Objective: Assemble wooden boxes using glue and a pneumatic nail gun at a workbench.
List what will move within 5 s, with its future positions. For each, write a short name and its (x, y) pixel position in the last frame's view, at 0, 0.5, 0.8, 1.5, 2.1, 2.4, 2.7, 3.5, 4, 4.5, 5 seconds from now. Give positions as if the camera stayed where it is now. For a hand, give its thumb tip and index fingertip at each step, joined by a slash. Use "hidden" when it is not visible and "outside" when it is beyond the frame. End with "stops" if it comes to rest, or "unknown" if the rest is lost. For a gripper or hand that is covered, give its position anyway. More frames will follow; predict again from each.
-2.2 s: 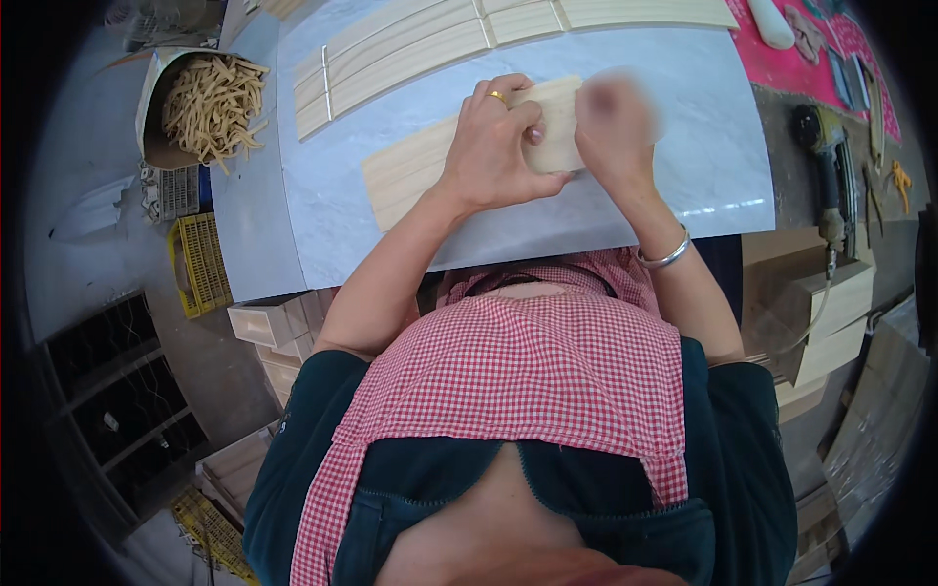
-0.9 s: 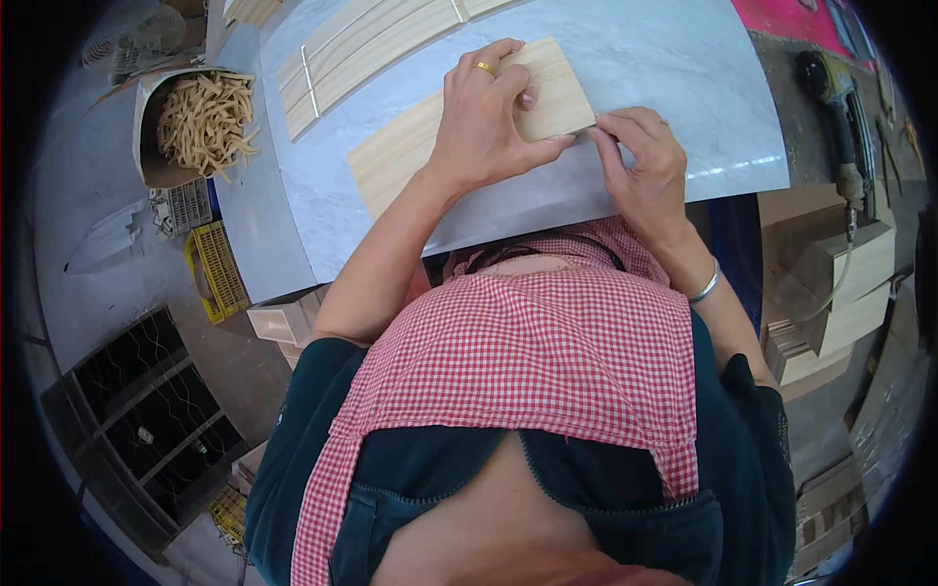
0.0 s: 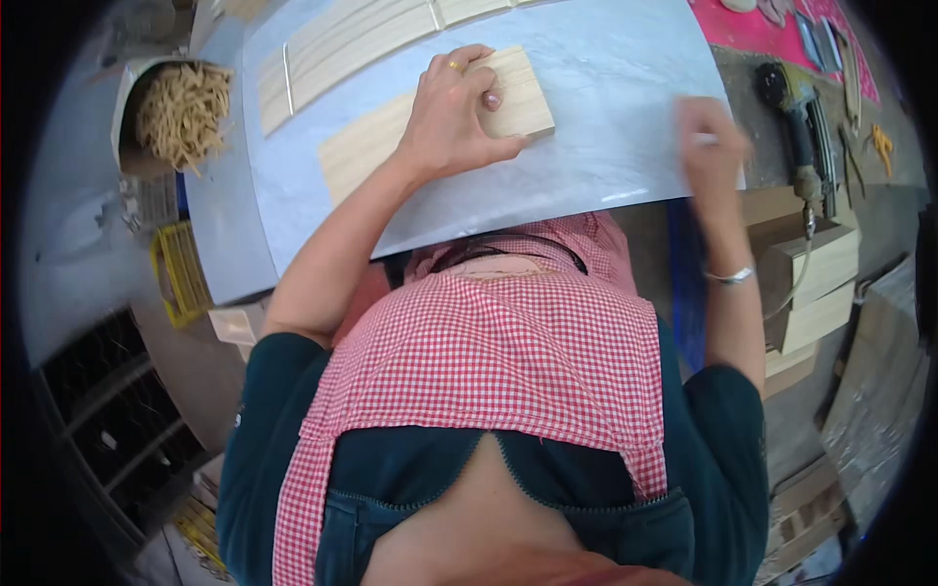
wooden box with bottom panel: (437, 126) (435, 131) (442, 135) (448, 131) (443, 134) (448, 131) (453, 130) (433, 130) (440, 135) (487, 84) (462, 93)
pneumatic nail gun: (791, 114) (801, 102) (810, 106) (654, 135) (633, 96) (630, 94) (603, 42) (619, 37) (632, 118) (621, 122) (647, 126)
left hand: (521, 134)/(489, 106) (546, 121)/(524, 88) (548, 129)/(522, 94) (545, 126)/(527, 84) (536, 123)/(521, 80) (546, 122)/(529, 81) (545, 122)/(516, 82) (439, 173)/(416, 114) (358, 213)/(337, 179) (425, 178)/(391, 147) (424, 173)/(392, 141)
right hand: (675, 109)/(679, 112) (806, 121)/(821, 121) (796, 146)/(805, 145) (636, 177)/(654, 156) (614, 132)/(638, 126) (609, 132)/(636, 129) (586, 76)/(623, 86) (599, 78)/(626, 84) (624, 163)/(643, 129) (622, 177)/(640, 136) (630, 168)/(652, 173)

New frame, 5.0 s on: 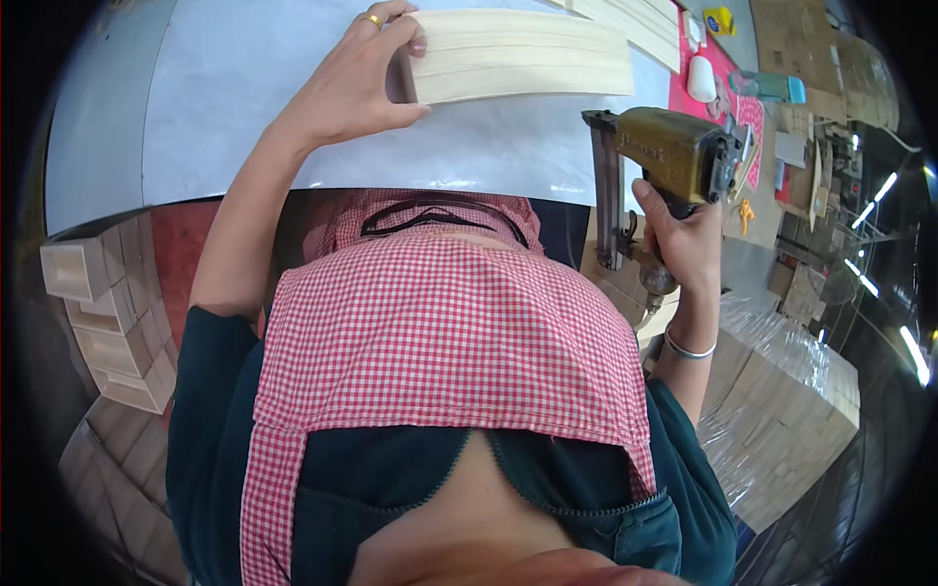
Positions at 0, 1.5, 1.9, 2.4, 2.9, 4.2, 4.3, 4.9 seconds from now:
wooden box with bottom panel: (520, 56) (506, 55) (510, 56) (508, 54) (505, 52) (469, 60) (471, 60) (459, 46)
pneumatic nail gun: (668, 170) (640, 137) (650, 137) (647, 133) (615, 136) (542, 67) (545, 64) (539, 37)
left hand: (414, 106)/(411, 56) (435, 116)/(427, 60) (434, 120)/(425, 63) unknown
right hand: (640, 189)/(647, 197) (605, 157)/(621, 151) (615, 155)/(630, 149) (621, 143)/(630, 153) (579, 166)/(601, 153) (507, 106)/(535, 98) (510, 105)/(538, 97) (512, 78)/(541, 75)

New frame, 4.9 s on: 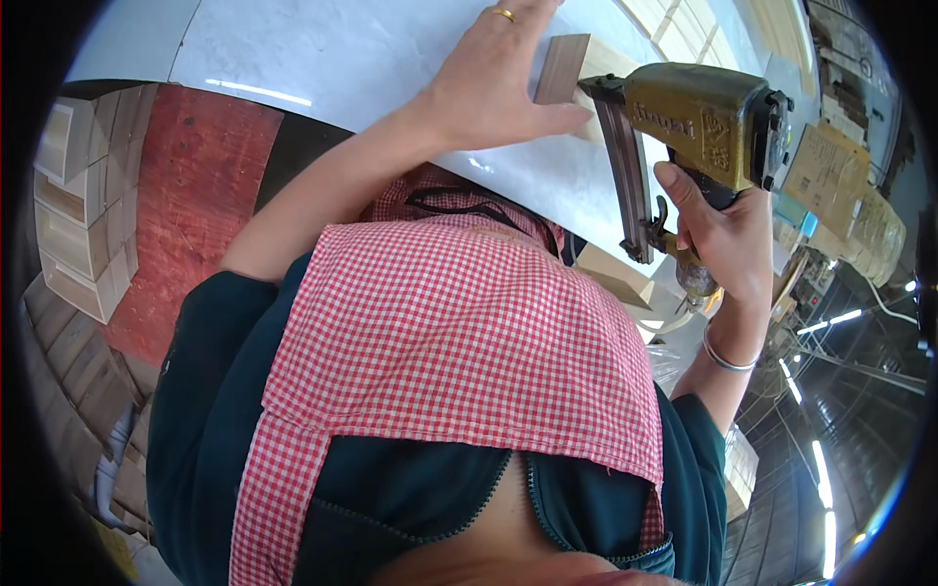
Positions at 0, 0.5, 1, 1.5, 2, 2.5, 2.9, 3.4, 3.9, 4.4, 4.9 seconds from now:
wooden box with bottom panel: (616, 94) (615, 97) (615, 101) (620, 108) (617, 107) (626, 114) outside (86, 118) (47, 232) (52, 198) (47, 216)
pneumatic nail gun: (695, 144) (715, 103) (730, 108) (752, 164) (752, 193) (751, 216) (698, 234) hidden hidden hidden hidden
right hand: (659, 166)/(672, 167) (682, 120)/(693, 124) (703, 123)/(713, 134) (734, 170)/(734, 184) unknown

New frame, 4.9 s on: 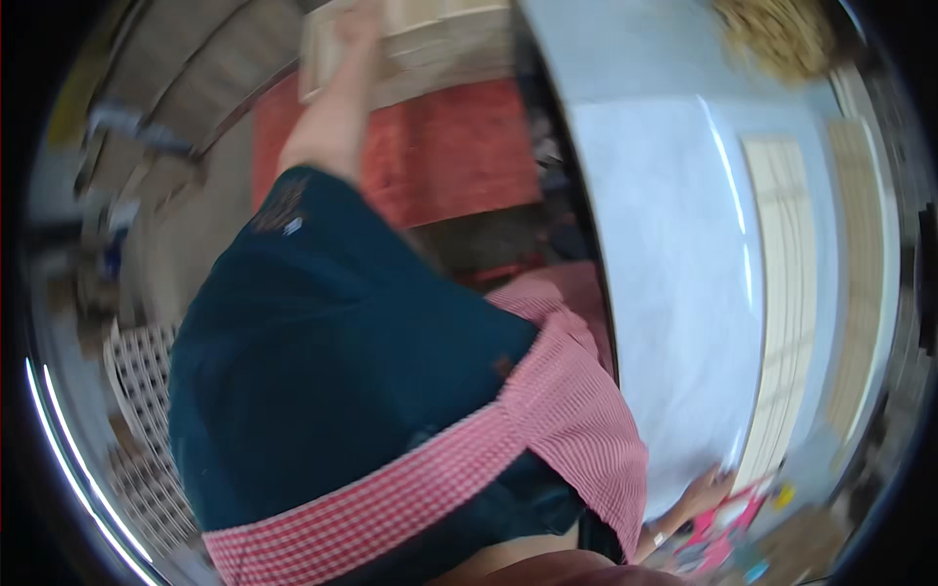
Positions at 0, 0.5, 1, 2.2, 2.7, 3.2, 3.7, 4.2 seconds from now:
grooved wooden strip that folds into a frame: (768, 315) (773, 350) (757, 343) (711, 378) (712, 382) (713, 382) (705, 374) (728, 406)
left hand: (351, 32)/(351, 29) (540, 53)/(557, 55) (738, 155)/(749, 153) (725, 311)/(728, 286) (688, 335)/(720, 291) (661, 342)/(720, 287) (654, 335)/(718, 288) (685, 376)/(722, 325)
right hand: (720, 463)/(732, 466) (737, 433)/(753, 421) (741, 456)/(751, 453) (683, 378)/(696, 383) (686, 376)/(698, 381) (676, 353)/(684, 351) (669, 351)/(674, 339) (662, 532)/(665, 539)

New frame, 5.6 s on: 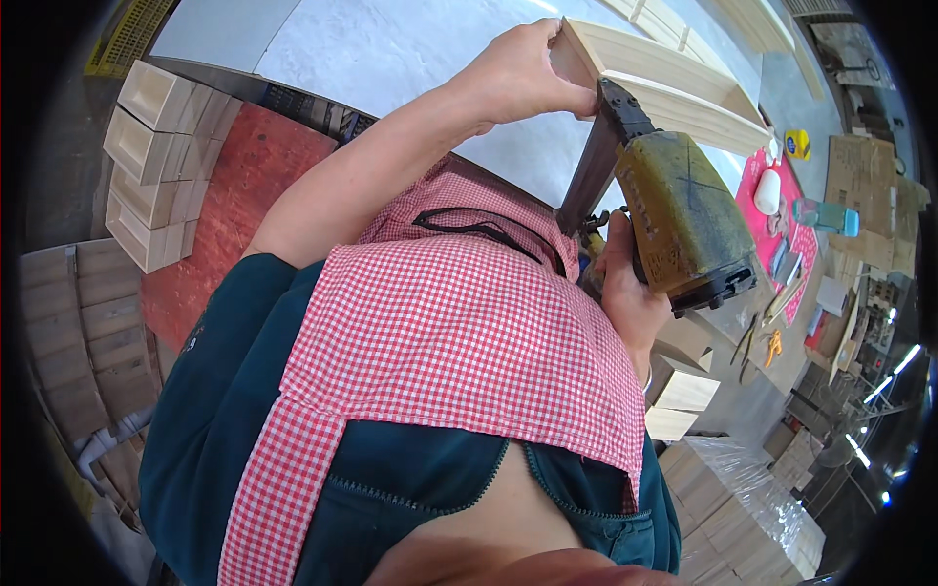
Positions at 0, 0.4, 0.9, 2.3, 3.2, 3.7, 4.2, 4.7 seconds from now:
pneumatic nail gun: (660, 212) (658, 215) (648, 217) (755, 270) (736, 251) stops
grooved wooden strip that folds into a frame: (663, 85) (659, 83) (667, 64) (584, 94) stops
white glue bottle with red nozzle: (767, 190) (767, 190) (767, 190) (767, 190) (777, 194) (726, 142) (583, 98) (581, 69)
left hand: (585, 112)/(572, 48) (594, 99)/(579, 52) (603, 73)/(591, 51) (459, 80)/(483, 14) (425, 54)/(420, 64) (536, 142)/(510, 158) (536, 162)/(493, 177) (524, 161)/(490, 176)
right hand: (610, 225)/(630, 213) (602, 228)/(633, 213) (603, 232)/(631, 215) (712, 263)/(732, 266) (770, 191)/(779, 207) (733, 157)/(741, 157) (581, 107)/(622, 86) (574, 74)/(619, 54)

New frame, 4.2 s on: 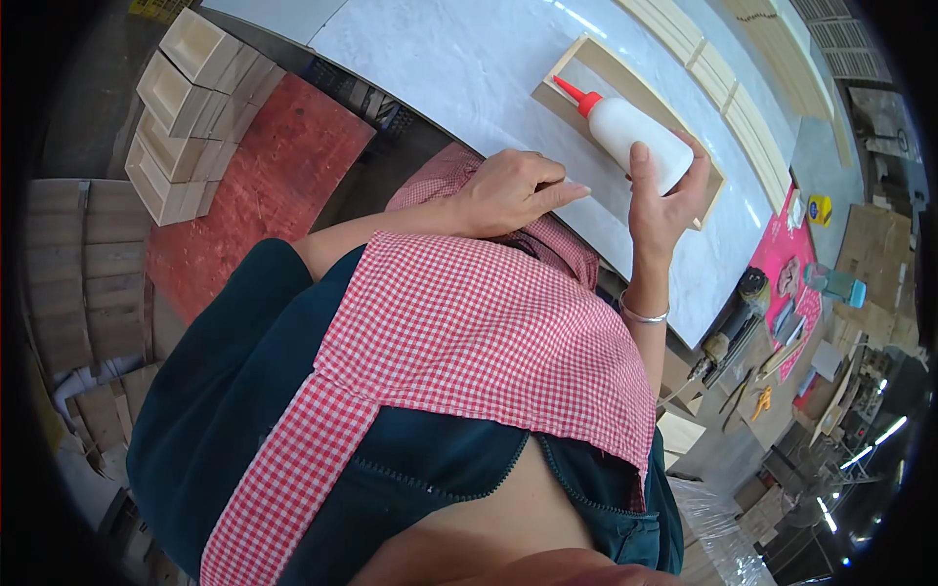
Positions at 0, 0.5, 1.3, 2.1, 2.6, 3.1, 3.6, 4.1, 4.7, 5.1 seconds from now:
white glue bottle with red nozzle: (635, 139) (638, 110) (693, 144) (744, 243) (732, 278) (680, 239) (627, 166) (689, 258) (728, 301) (800, 238)
left hand: (578, 193)/(533, 199) (567, 189)/(531, 197) (570, 190)/(525, 197) (573, 195)/(530, 204) (576, 196)/(532, 207) (572, 185)/(546, 193) (548, 169)/(514, 186) (567, 186)/(524, 198) (560, 186)/(535, 189) (519, 139)/(505, 154)
right hand: (631, 148)/(672, 133) (631, 115)/(676, 103) (685, 145)/(727, 146) (742, 240)/(770, 255) (728, 276)/(756, 290) (674, 247)/(711, 248) (612, 172)/(667, 162) (680, 259)/(721, 265) (732, 303)/(750, 318) (792, 234)/(798, 253)

